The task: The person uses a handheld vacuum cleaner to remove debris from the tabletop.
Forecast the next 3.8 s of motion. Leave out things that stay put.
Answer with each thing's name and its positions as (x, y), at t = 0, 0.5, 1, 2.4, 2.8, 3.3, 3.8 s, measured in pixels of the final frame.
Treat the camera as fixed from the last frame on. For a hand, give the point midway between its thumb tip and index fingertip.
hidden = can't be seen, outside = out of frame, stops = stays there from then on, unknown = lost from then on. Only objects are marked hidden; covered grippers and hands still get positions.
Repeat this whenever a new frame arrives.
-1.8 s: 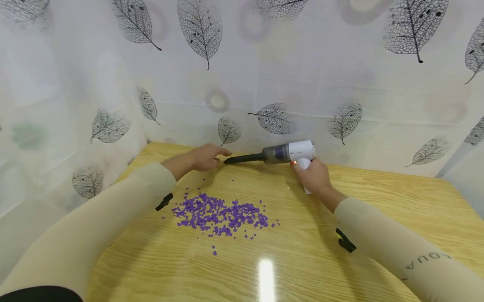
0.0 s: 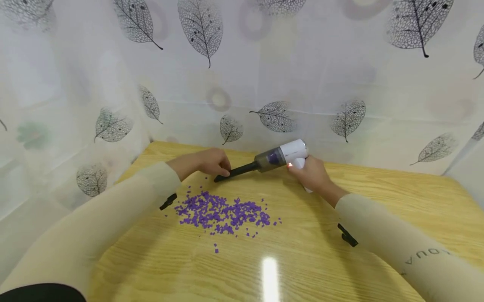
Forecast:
white handheld vacuum cleaner with black nozzle: (272, 159) (260, 158) (280, 161) (331, 177) (322, 176) (316, 176) (311, 175)
left hand: (229, 173) (217, 173) (234, 179) (277, 200) (270, 200) (263, 201) (251, 202)
right hand: (295, 168) (282, 166) (302, 169) (355, 186) (346, 185) (341, 183) (336, 181)

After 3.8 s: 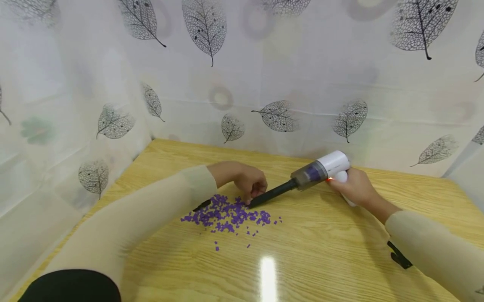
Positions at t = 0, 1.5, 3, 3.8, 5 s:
white handheld vacuum cleaner with black nozzle: (312, 174) (310, 172) (369, 196) (362, 193) (346, 191)
left hand: (252, 201) (250, 195) (296, 214) (289, 216) (283, 215)
right hand: (337, 181) (333, 179) (393, 208) (385, 203) (371, 199)

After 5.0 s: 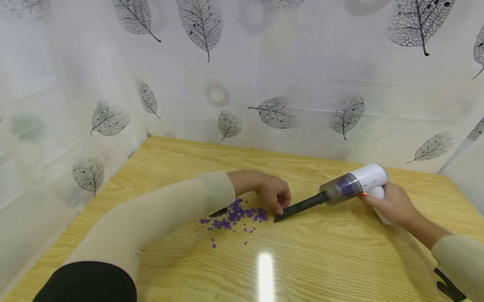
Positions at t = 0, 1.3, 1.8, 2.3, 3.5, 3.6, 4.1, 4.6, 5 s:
white handheld vacuum cleaner with black nozzle: (343, 188) (330, 184) (325, 182) (320, 180) (308, 176) (308, 176) (304, 179) (304, 174) (301, 169)
left hand: (280, 212) (267, 212) (261, 211) (259, 210) (247, 205) (247, 206) (244, 211) (244, 203) (242, 195)
right hand: (368, 195) (353, 190) (348, 187) (343, 185) (331, 181) (331, 181) (326, 182) (327, 179) (323, 174)

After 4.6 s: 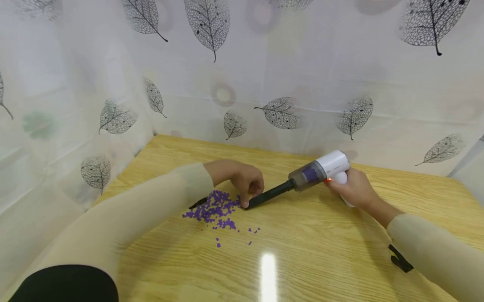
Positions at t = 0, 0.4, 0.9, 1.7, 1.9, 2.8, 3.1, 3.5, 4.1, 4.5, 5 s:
white handheld vacuum cleaner with black nozzle: (309, 175) (307, 170) (300, 169) (302, 176) (305, 178) (331, 191) (334, 193) (329, 195) (316, 196) (310, 197) (290, 197)
left hand: (248, 203) (247, 195) (242, 196) (241, 208) (242, 210) (264, 222) (266, 226) (262, 232) (249, 239) (241, 241) (226, 242)
right hand: (333, 180) (330, 175) (323, 173) (325, 180) (328, 181) (356, 196) (360, 198) (354, 197) (339, 198) (332, 198) (313, 198)

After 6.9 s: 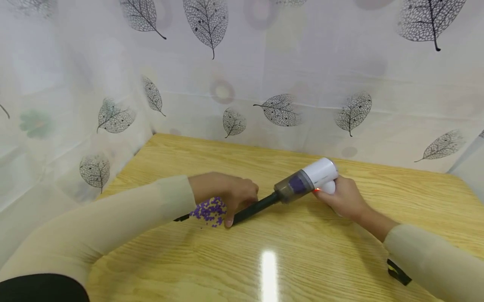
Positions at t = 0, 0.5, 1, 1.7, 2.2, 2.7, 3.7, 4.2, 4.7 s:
white handheld vacuum cleaner with black nozzle: (296, 185) (289, 184) (281, 186) (299, 182) (292, 180) (286, 180) (298, 172) (294, 169) (290, 168)
left hand: (239, 219) (232, 218) (226, 221) (243, 210) (235, 208) (232, 208) (236, 196) (231, 194) (227, 193)
right hand: (320, 189) (313, 187) (306, 188) (324, 187) (316, 184) (310, 184) (322, 177) (318, 175) (314, 174)

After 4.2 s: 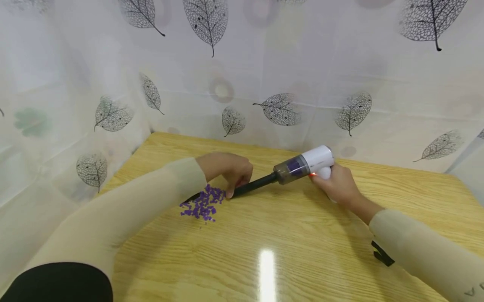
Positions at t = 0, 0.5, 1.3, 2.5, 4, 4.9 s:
white handheld vacuum cleaner with black nozzle: (293, 169) (289, 167) (281, 166) (270, 162) (251, 156) (226, 157)
left hand: (230, 194) (226, 193) (219, 192) (210, 187) (193, 179) (168, 183)
right hand: (318, 175) (313, 174) (304, 172) (294, 169) (274, 164) (251, 164)

